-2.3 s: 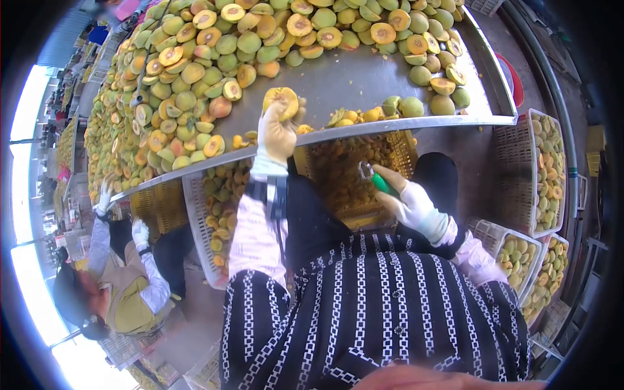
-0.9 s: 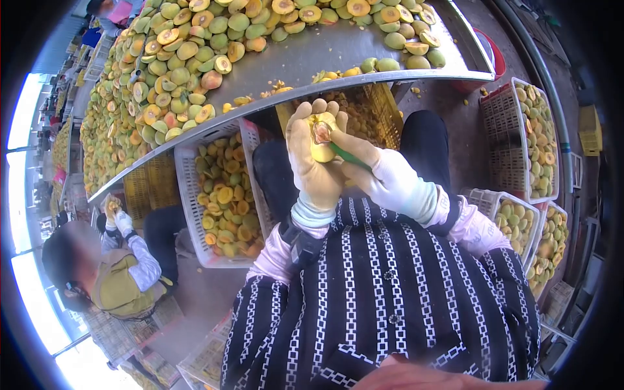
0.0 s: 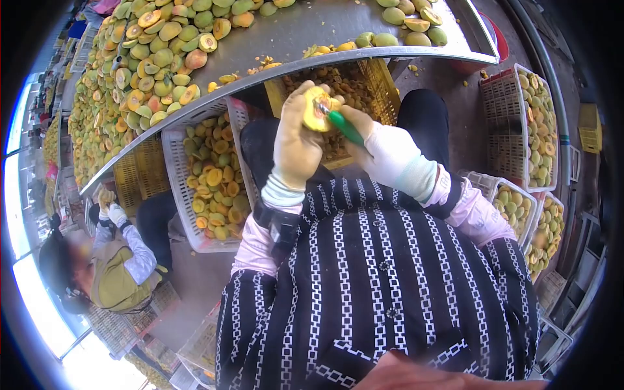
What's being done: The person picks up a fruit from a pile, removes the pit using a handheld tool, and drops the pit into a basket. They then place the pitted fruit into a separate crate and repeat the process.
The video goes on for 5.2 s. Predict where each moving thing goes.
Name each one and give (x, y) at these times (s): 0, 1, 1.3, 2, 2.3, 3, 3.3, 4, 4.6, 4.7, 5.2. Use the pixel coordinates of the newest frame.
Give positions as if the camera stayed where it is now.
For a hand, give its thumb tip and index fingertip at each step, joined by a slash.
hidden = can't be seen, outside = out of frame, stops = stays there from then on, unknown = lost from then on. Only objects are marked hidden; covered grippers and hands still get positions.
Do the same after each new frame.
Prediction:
green-handled pitting tool: (339, 122) (329, 139) (326, 136) (337, 128) (355, 106) (367, 102) (375, 104) (379, 129) (388, 157) (381, 159) (380, 152)
yellow peach half: (317, 109) (316, 122) (310, 116) (326, 111) (310, 104) (320, 121) (330, 126) (340, 141) (345, 165) (349, 167) (344, 153)
peach pit: (321, 107) hidden hidden hidden (342, 90) (350, 86) (358, 88) hidden hidden hidden hidden
left hand: (287, 98)/(314, 86) (288, 107)/(314, 98) (285, 106)/(308, 92) (298, 99)/(328, 95) (284, 96)/(309, 92) (295, 109)/(318, 102) (322, 123)/(328, 109) (320, 142)/(339, 126) (350, 162)/(352, 145) (356, 163)/(356, 153) (347, 160)/(347, 145)
right hand: (348, 148)/(341, 115) (336, 169)/(339, 156) (335, 167)/(334, 165) (340, 155)/(349, 162) (349, 123)/(349, 128) (366, 117)/(372, 105) (374, 116)/(376, 101) (371, 145)/(366, 135) (386, 164)/(383, 142) (381, 169)/(377, 147) (382, 162)/(379, 144)

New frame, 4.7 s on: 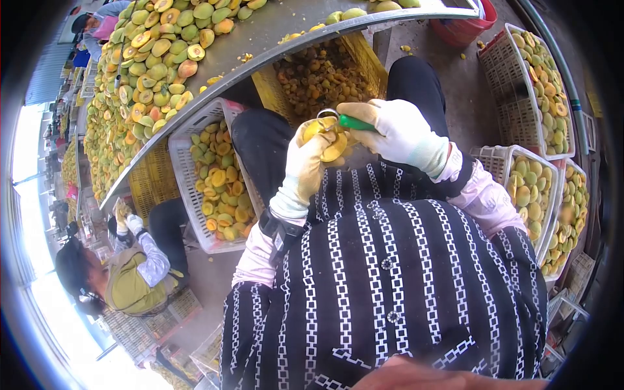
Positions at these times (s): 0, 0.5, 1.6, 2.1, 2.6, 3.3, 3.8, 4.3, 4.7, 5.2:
green-handled pitting tool: (353, 122) (355, 117) (333, 74) (336, 79) (347, 88) (331, 95) (305, 117) (349, 66) (325, 115) (321, 123)
pale yellow-green peach half: (195, 52) (195, 52) (194, 49) (204, 57) (278, 88) (286, 110) (291, 126) (274, 105) (288, 112) (291, 118)
peach pit: hidden hidden hidden hidden (278, 88) (286, 108) (280, 107) (275, 105) (294, 108) (294, 113)
left hand: (328, 132)/(330, 124) (323, 132)/(322, 118) (203, 47)/(187, 47) (199, 61)/(202, 55) (253, 93)/(264, 71) (253, 110)/(269, 81) (266, 111)/(292, 84) (236, 102)/(259, 79) (244, 105)/(276, 81) (247, 110)/(282, 87)
right hand: (355, 132)/(345, 110) (358, 127)/(352, 109) (332, 74)/(334, 78) (337, 89)/(334, 79) (344, 107)/(337, 84) (324, 117)/(315, 69) (303, 133)/(288, 102) (341, 78)/(350, 51) (329, 130)/(326, 99) (326, 138)/(334, 124)

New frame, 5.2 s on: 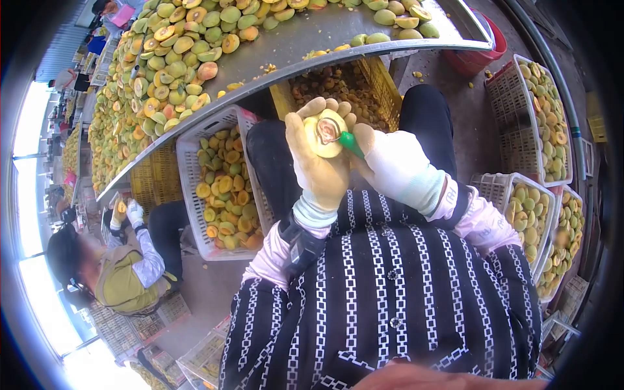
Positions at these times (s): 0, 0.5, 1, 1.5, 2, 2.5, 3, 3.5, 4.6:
green-handled pitting tool: (349, 141) (332, 147) (340, 147) (338, 150) (335, 149) (339, 163) (335, 159) (335, 158) (363, 132)
pale yellow-green peach half: (325, 134) (309, 136) (318, 137) (322, 137) (317, 137) (322, 154) (320, 144) (320, 137) (329, 145)
peach pit: (328, 130) (311, 134) (321, 137) (322, 138) (317, 137) (321, 154) (321, 147) (320, 141) (344, 121)
left hand: (282, 120)/(319, 103) (274, 120)/(302, 107) (301, 110)/(333, 119) (302, 109)/(328, 122) (299, 110)/(325, 115) (315, 120)/(340, 138) (299, 127)/(320, 120) (299, 123)/(311, 114) (317, 123)/(327, 119)
right hand: (352, 156)/(361, 144) (335, 168)/(338, 144) (341, 172)/(346, 154) (342, 170)/(349, 156) (338, 175)/(340, 169) (347, 188)/(342, 181) (341, 187)/(354, 191) (332, 178)/(344, 184) (365, 143)/(372, 129)

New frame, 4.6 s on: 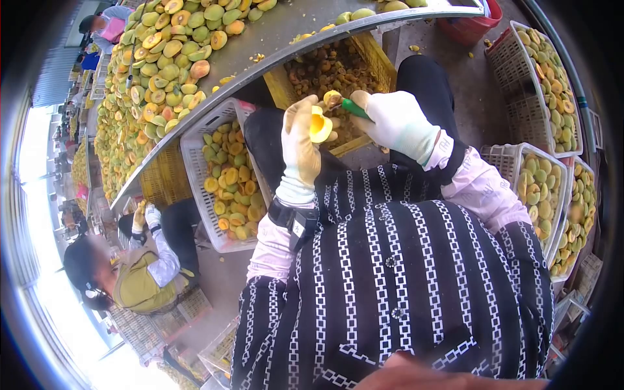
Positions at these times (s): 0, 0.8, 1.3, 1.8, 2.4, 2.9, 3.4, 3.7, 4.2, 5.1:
green-handled pitting tool: (353, 108) (356, 114) (375, 82) (348, 81) (347, 82) (357, 83) (341, 111) (329, 119) (318, 128) (321, 132)
pale yellow-green peach half: (319, 125) (336, 121) hidden hidden hidden hidden hidden hidden hidden hidden
yellow-orange peach half: (218, 40) (218, 40) (218, 40) (218, 40) (235, 39) (248, 51) (286, 91) (290, 102) (279, 111) (297, 120)
peach pit: hidden hidden hidden hidden (236, 41) (250, 52) (290, 90) (299, 98) (286, 107) (298, 119)
left hand: (303, 104)/(315, 99) (340, 108)/(341, 102) (203, 162)/(190, 164) (212, 44)/(205, 40) (243, 44)/(223, 41) (231, 53)/(251, 43) (247, 94)/(270, 64) (248, 102)/(270, 70) (240, 111)/(265, 82) (275, 90)/(312, 100)
right hand: (357, 119)/(362, 105) (370, 117)/(362, 105) (369, 89)/(370, 92) (347, 83)/(346, 85) (346, 84)/(345, 87) (357, 92)/(353, 78) (355, 128)/(331, 83) (345, 134)/(315, 96) (332, 142)/(299, 102) (337, 152)/(330, 127)

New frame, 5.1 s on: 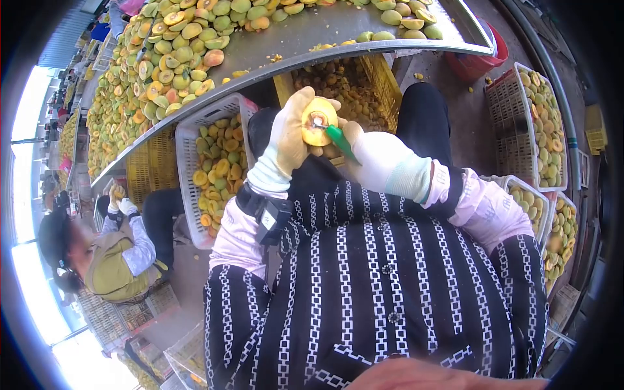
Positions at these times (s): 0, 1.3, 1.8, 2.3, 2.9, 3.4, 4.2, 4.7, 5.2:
green-handled pitting tool: (337, 137) (332, 138) (327, 144) (352, 106) (362, 106) (367, 111) (359, 109) (352, 122) (367, 86)
yellow-orange peach half: (319, 121) (316, 119) (313, 120) (315, 111) (335, 119) (324, 120) (343, 108) (340, 109) (343, 98)
peach pit: (318, 121) (313, 120) (310, 124) (337, 93) hidden hidden hidden hidden hidden
left hand: (302, 89)/(334, 106) (289, 101)/(316, 94) (283, 106)/(310, 97) (286, 98)/(316, 96) (333, 104)/(334, 101) (326, 107)/(317, 102) (322, 105)/(337, 89) (312, 102)/(336, 93) (331, 113)/(328, 80)
right hand: (349, 159)/(347, 134) (338, 169)/(337, 167) (327, 168)/(333, 169) (356, 118)/(359, 129) (376, 119)/(373, 103) (367, 126)/(374, 118) (355, 126)/(355, 109) (351, 130)/(349, 111) (351, 99)/(351, 92)

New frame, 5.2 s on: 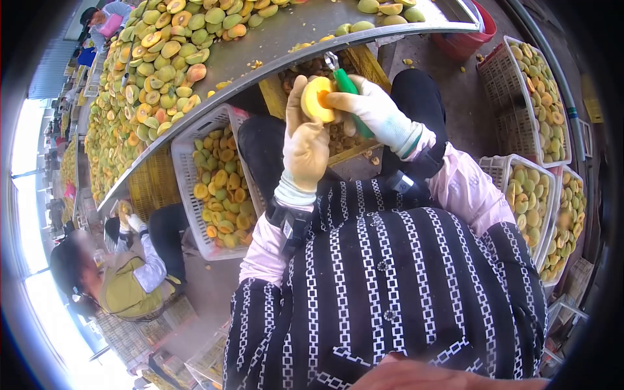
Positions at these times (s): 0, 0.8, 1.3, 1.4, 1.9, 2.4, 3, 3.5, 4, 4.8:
green-handled pitting tool: (345, 83) (362, 89) (359, 86) (353, 92) (335, 109) (330, 107) (334, 99) (346, 112) (335, 133) (317, 140)
yellow-orange peach half: (320, 99) (300, 115) (303, 121) (287, 125) hidden hidden hidden hidden hidden hidden
red-blushed orange peach half: (196, 72) (196, 72) (196, 72) (196, 72) (196, 72) (197, 73) (212, 102) (298, 108) (295, 122) (298, 125)
left hand: (309, 117)/(302, 83) (279, 118)/(296, 104) (279, 118)/(300, 110) (259, 126)/(285, 115) (195, 107)/(178, 105) (204, 73)/(184, 65) (187, 101)/(208, 79) (253, 98)/(289, 74) (258, 112)/(290, 97) (263, 103)/(298, 92)
right hand: (328, 100)/(330, 92) (356, 99)/(352, 77) (355, 98)/(353, 78) (349, 102)/(346, 82) (341, 114)/(335, 103) (338, 110)/(329, 103) (340, 113)/(327, 93) (353, 136)/(317, 101) (343, 160)/(310, 122) (329, 158)/(309, 129)

